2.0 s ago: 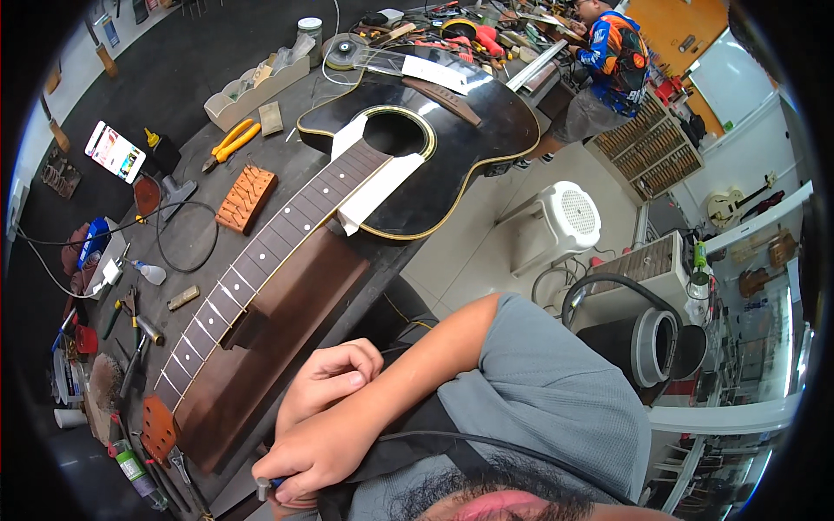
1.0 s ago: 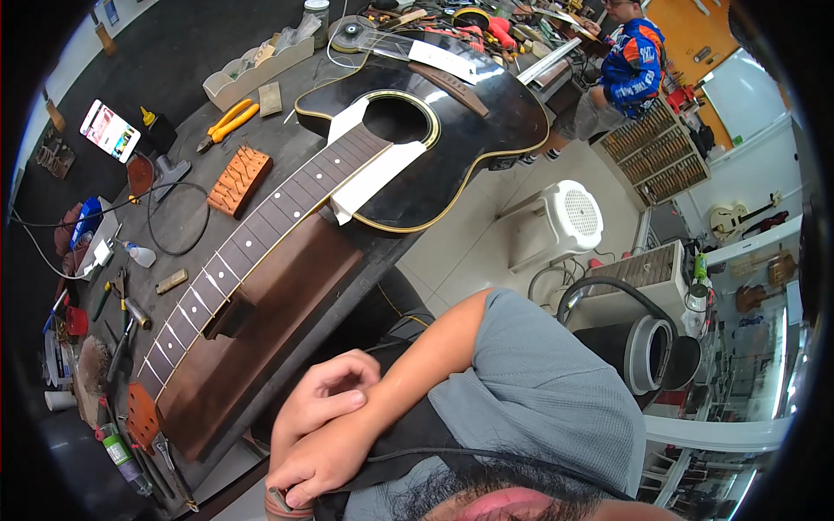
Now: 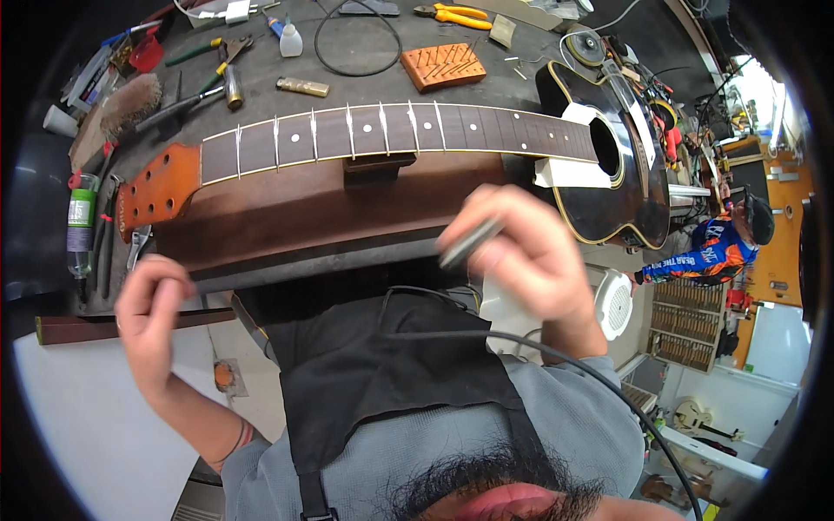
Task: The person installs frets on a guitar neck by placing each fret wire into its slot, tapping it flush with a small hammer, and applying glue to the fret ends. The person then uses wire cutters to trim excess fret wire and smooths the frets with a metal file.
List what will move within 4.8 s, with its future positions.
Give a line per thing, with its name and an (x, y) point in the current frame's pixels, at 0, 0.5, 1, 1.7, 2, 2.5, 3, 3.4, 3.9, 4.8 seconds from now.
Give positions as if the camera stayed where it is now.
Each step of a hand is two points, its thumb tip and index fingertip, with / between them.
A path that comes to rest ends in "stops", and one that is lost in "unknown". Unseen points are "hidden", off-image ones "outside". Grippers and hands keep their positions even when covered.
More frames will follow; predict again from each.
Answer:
black acoustic guitar: (519, 132) (484, 134) (439, 128) (450, 125) (430, 120) stops
small brass-faced hammer: (208, 95) (208, 95) (208, 95) (225, 87) (222, 71) (517, 66) (520, 134) (511, 134) (497, 86) (533, 118)
blue-handled metal fret setter: (472, 244) (494, 126) (505, 121) (488, 119) (485, 143) (485, 151) (511, 167) (530, 179) (505, 151) (486, 157)
left hand: (175, 283)/(179, 283) (139, 242)/(123, 227) (137, 254)/(128, 233) (212, 103)/(223, 74) (202, 75)/(209, 62) (460, 53)/(481, 51) (466, 114)/(483, 97) (467, 102)/(485, 87) (430, 73)/(465, 60) (468, 82)/(495, 73)
right hand: (474, 255)/(448, 239) (494, 136)/(486, 120) (510, 121)/(497, 113) (492, 125)/(481, 115) (480, 153)/(466, 135) (478, 164)/(470, 143) (482, 179)/(478, 157) (490, 178)/(485, 157) (482, 164)/(497, 142) (475, 174)/(491, 143)

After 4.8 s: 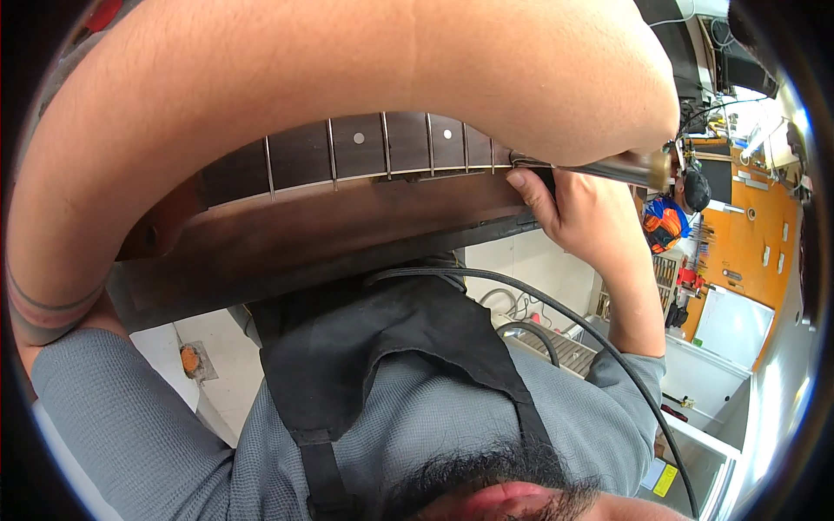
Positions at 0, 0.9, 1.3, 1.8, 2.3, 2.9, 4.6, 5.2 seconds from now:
black acoustic guitar: (482, 150) (482, 150) (482, 150) (482, 150) (482, 150) (482, 150) (558, 172) (549, 164)
small brass-faced hammer: (623, 169) (672, 135) (609, 134) (661, 117) (667, 111) hidden (114, 122) (100, 103)
blue-handled metal fret setter: (532, 164) (541, 139) (533, 136) (538, 121) (528, 116) (590, 154) hidden hidden
left hand: (580, 116)/(594, 105) (586, 96)/(599, 89) (588, 87)/(599, 80) (589, 66)/(599, 64) (601, 58)/(610, 58) outside unknown
right hand: (519, 181)/(537, 150) (519, 170)/(545, 125) (522, 174)/(540, 110) (529, 178)/(545, 110) (523, 174)/(530, 93) (555, 226)/(575, 163) (474, 226)/(482, 202) (473, 211)/(473, 195)

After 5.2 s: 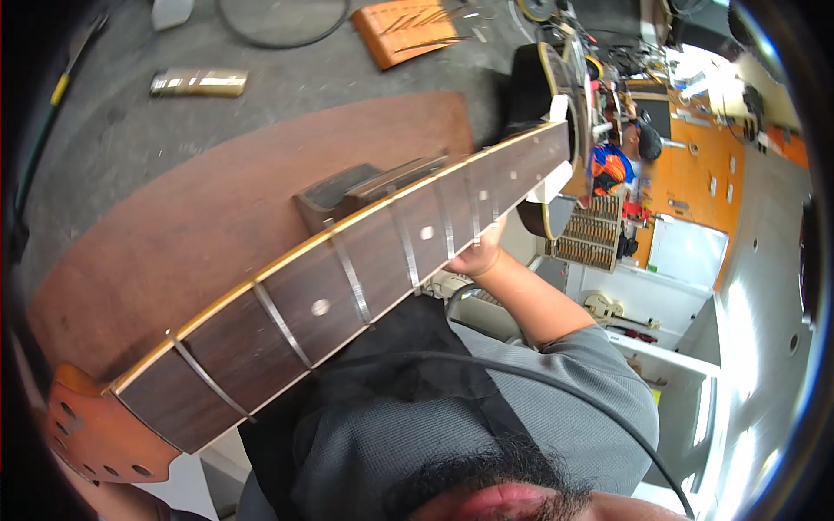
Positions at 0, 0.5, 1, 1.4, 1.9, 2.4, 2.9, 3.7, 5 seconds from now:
black acoustic guitar: (513, 177) (509, 151) (383, 272) stops
small brass-faced hammer: hidden hidden (124, 113) (665, 197) (624, 218) (621, 234) (632, 228) (617, 194) hidden
blue-handled metal fret setter: hidden (429, 217) (554, 224) (509, 203) hidden hidden hidden hidden hidden
right hand: (425, 227)/(423, 209) (424, 220)/(425, 202) (552, 241)/(549, 220) (523, 215)/(520, 180) (500, 217)/(502, 171) (493, 221)/(501, 185) (486, 224)/(503, 197) (486, 212)/(508, 173) (484, 212)/(510, 131)

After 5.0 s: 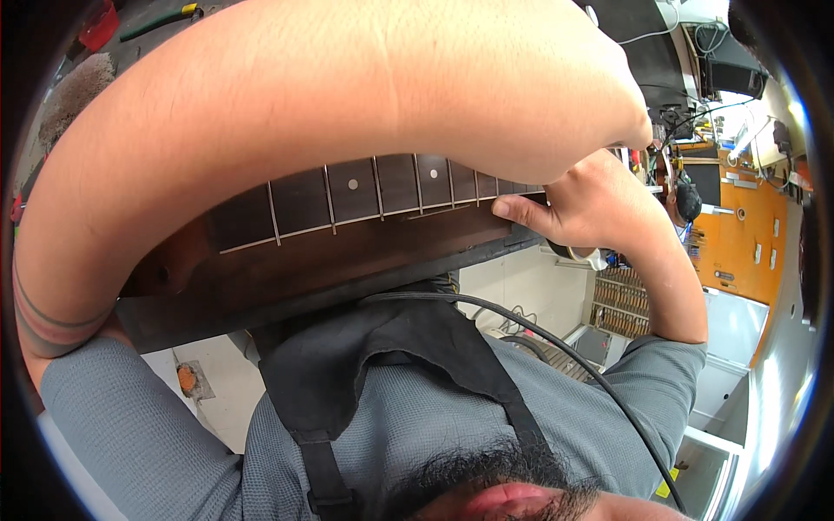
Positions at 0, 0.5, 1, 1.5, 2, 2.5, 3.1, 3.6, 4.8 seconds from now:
black acoustic guitar: (489, 185) (489, 185) (489, 185) (489, 185) (500, 159) (475, 179) (479, 194) (504, 191) (554, 171)
small brass-faced hammer: hidden hidden hidden (513, 14) (220, 68) (202, 92) stops
blue-handled metal fret setter: hidden hidden hidden (560, 147) (468, 214) hidden hidden hidden (465, 198)
left hand: (557, 158)/(597, 117) (583, 158)/(599, 118) (550, 150)/(583, 100) (468, 23)/(523, 8) (194, 62)/(231, 42) (482, 235)/(448, 130) (461, 242)/(434, 129) (469, 243)/(444, 136) (281, 33)/outside
right hand: (504, 206)/(529, 145) (513, 209)/(528, 147) (510, 203)/(528, 137) (538, 203)/(551, 152) (453, 229)/(458, 211) (447, 220)/(447, 191) (457, 230)/(453, 201) (460, 232)/(455, 203) (461, 211)/(469, 193)

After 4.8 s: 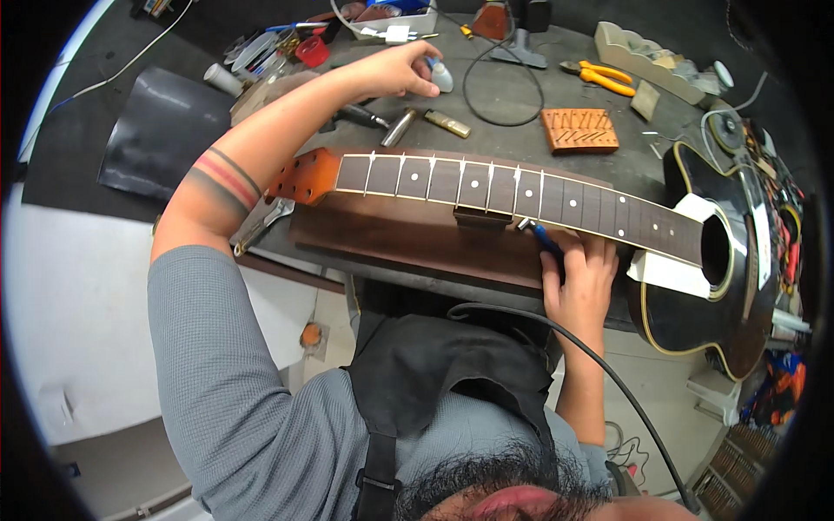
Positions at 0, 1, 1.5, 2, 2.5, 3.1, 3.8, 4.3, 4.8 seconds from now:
blue-handled metal fret setter: (543, 237) (566, 252) stops
small translucent glue bottle: (440, 76) (472, 171) (492, 178) (498, 177) (498, 180) (500, 184) (501, 192) (499, 206) (499, 221)
left hand: (438, 92)/(441, 64) (477, 195)/(464, 163) (489, 205)/(478, 166) (494, 200)/(483, 165) (494, 202)/(485, 167) (495, 207)/(489, 175) (496, 214)/(492, 181) (492, 225)/(490, 191) (492, 238)/(491, 204)
right hand: (554, 259)/(558, 240) (542, 333)/(545, 314) (541, 331)/(543, 315) (559, 359)/(552, 345) (572, 313)/(568, 300) (581, 296)/(583, 279) stops

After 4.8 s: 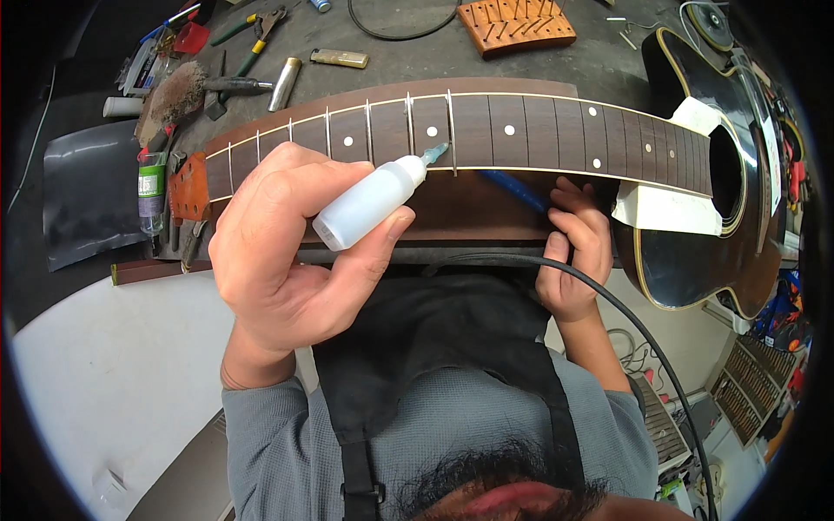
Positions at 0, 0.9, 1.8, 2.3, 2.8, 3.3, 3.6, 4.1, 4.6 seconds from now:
small translucent glue bottle: (370, 202) (373, 225) (356, 145) (356, 161) (367, 193) (370, 213) (373, 221) (375, 236) (205, 118)
left hand: (390, 210)/(365, 169) (392, 232)/(369, 197) (385, 147)/(331, 108) (392, 170)/(333, 124) (399, 197)/(341, 157) (404, 217)/(350, 176) (402, 225)/(353, 197) (402, 238)/(352, 209) (181, 139)/(194, 71)
right hand: (556, 229)/(554, 210) (557, 226)/(555, 208) (541, 240)/(545, 215) (541, 243)/(544, 217) (546, 235)/(550, 214) (555, 234)/(552, 213) (554, 234)/(553, 214) (547, 231)/(555, 212) (546, 234)/(556, 210)

